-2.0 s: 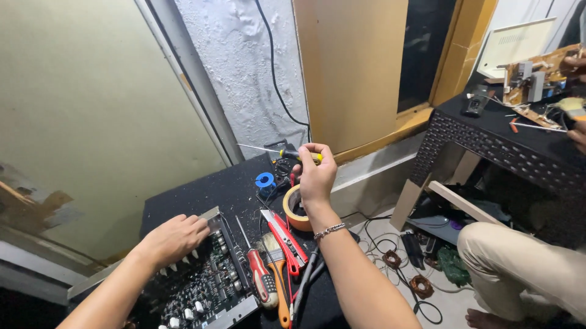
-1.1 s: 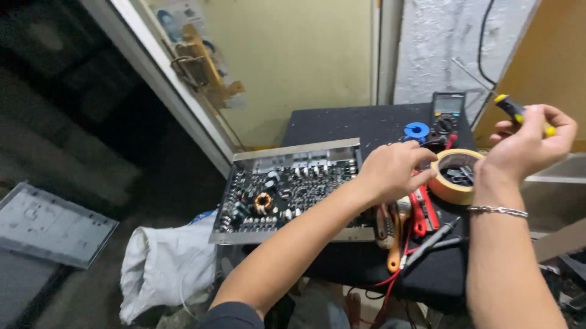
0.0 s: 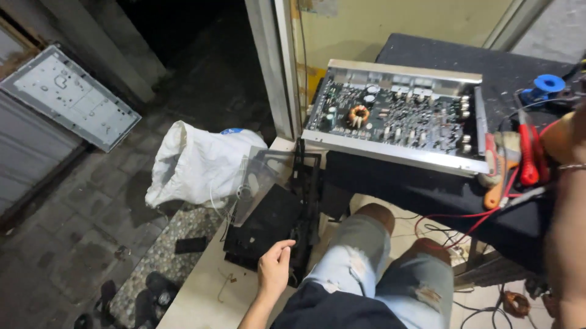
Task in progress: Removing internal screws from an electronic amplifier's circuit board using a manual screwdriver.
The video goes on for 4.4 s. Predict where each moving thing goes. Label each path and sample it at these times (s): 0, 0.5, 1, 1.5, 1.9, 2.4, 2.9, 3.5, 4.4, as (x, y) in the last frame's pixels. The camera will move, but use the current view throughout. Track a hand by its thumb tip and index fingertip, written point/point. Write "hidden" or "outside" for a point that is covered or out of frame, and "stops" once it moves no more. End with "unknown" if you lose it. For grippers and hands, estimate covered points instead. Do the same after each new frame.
yellow and black screwdriver: hidden (580, 75) (557, 76) (551, 79) (553, 71) (537, 79) (541, 83) (530, 84) (527, 85)
left hand: (285, 250)/(292, 244) (307, 181)/(291, 170) (329, 140)/(294, 148) (323, 153)/(299, 142) (322, 152)/(300, 139) (327, 148)/(305, 139) (330, 144)/(293, 146) (379, 119)/(376, 120) (375, 120)/(371, 123)

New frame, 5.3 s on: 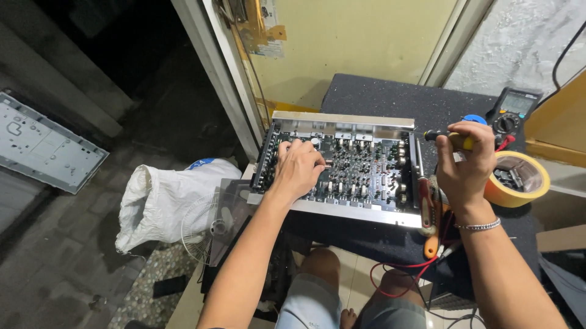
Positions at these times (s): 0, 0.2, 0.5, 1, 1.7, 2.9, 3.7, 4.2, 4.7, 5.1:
left hand: (323, 166)/(320, 169) (324, 166)/(320, 169) (326, 166)/(322, 167) (324, 165)/(323, 166) (323, 167)/(322, 165) (323, 168)/(322, 167) (324, 162)/(322, 162) (325, 160)/(323, 159) (326, 161)/(325, 159) (328, 155)/(328, 154)
right hand: (443, 134)/(457, 130) (443, 135)/(456, 130) (436, 137)/(448, 131) stops

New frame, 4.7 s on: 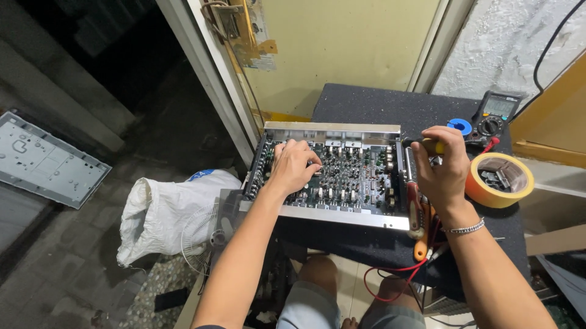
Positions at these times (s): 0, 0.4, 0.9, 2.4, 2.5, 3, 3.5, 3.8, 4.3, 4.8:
yellow and black screwdriver: (426, 144) (427, 145) (356, 121) (329, 122) (332, 117) (339, 113) (337, 112) (337, 118) (343, 111) (335, 111)
left hand: (318, 167)/(317, 166) (319, 162)/(320, 161) (329, 144)/(340, 135) (338, 126)/(336, 133) (338, 126)/(334, 139) (344, 128)/(342, 129) (342, 128)/(339, 129) stops
right hand: (418, 138)/(428, 132) (419, 138)/(430, 132) (351, 121)/(352, 114) (328, 90)/(333, 102) (332, 88)/(338, 103) (330, 95)/(345, 99) (323, 96)/(341, 97) (323, 102)/(338, 101) (342, 85)/(354, 95) (323, 95)/(339, 85)

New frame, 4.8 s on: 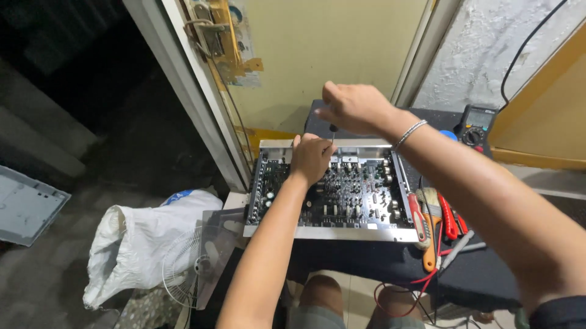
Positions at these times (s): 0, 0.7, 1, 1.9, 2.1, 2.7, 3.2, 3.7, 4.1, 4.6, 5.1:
yellow and black screwdriver: (333, 128) (333, 138) (328, 141) (337, 147) (339, 148) (398, 124) (461, 98) (448, 137) (439, 152) stops
small metal clamp plate: hidden hidden hidden hidden hidden hidden (351, 134) (424, 152) (417, 160) (412, 160) (402, 159)
left hand: (334, 144)/(332, 148) (337, 140)/(336, 143) (334, 140)/(337, 147) (328, 159)/(325, 157) (328, 159)/(326, 157) (322, 157)/(321, 159) (344, 137)/(345, 139) (414, 154)/(413, 149) (416, 157)/(413, 152) (416, 163)/(414, 155) (408, 168)/(402, 156)
right hand: (320, 113)/(335, 102) (328, 116)/(330, 110) (324, 123)/(316, 113) (335, 125)/(331, 112) (345, 121)/(336, 111) (349, 131)/(337, 122) (468, 108)/(478, 100) (433, 143)/(420, 136) (420, 161)/(410, 162) (416, 158)/(411, 161) (411, 159)/(411, 152)

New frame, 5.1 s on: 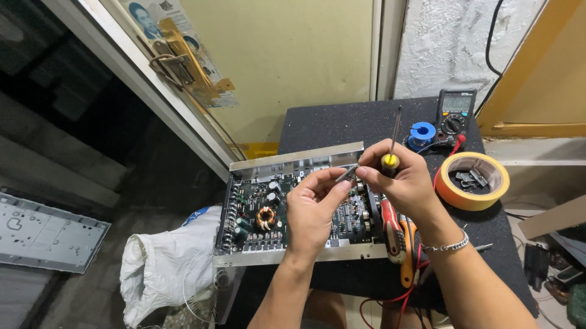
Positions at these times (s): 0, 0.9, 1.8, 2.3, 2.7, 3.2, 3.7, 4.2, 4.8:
yellow and black screwdriver: (390, 162) hidden (342, 160) (350, 163) (369, 145) (366, 131) (315, 130) (317, 132) (316, 146)
small metal clamp plate: (348, 173) (412, 141) (464, 170) hidden hidden hidden hidden hidden hidden
left hand: (352, 183)/(347, 170) (401, 146)/(410, 134) (468, 176)/(464, 165) (462, 174)/(464, 168) (457, 193)/(481, 186) (283, 161)/(285, 149) (319, 153)/(321, 152) stops
right hand: (359, 171)/(360, 163) (386, 140)/(381, 129) (401, 153)/(404, 141) (350, 172)/(346, 154) (367, 158)/(371, 135) (354, 137)/(366, 118) (311, 133)/(303, 114) (311, 134)/(307, 115) (298, 132)/(324, 132)

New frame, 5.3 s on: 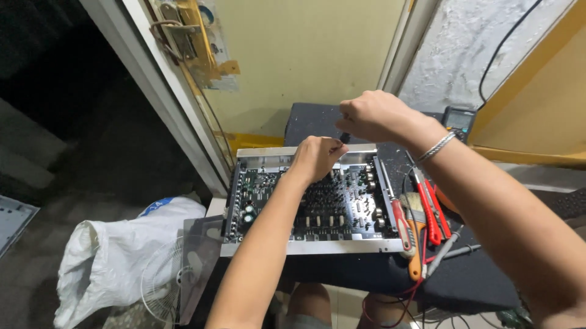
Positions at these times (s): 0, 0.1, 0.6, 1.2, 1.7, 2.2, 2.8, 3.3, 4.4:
yellow and black screwdriver: (345, 137) (344, 135) (345, 115) (346, 119) (349, 119) (345, 136) (338, 144) (349, 151) outside
left hand: (345, 150)/(343, 147) (344, 148)/(343, 146) (348, 150)/(344, 152) (347, 144)/(341, 156) (346, 149)/(342, 155) (343, 145)/(337, 151) (345, 146)/(335, 153) (327, 159)/(327, 164) (422, 161)/(416, 170)
right hand: (337, 124)/(353, 123) (332, 114)/(350, 120) (339, 88)/(348, 125) (354, 74)/(320, 104) (374, 75)/(329, 98) (329, 106)/(352, 111) (322, 113)/(345, 113) (355, 133)/(350, 124) outside

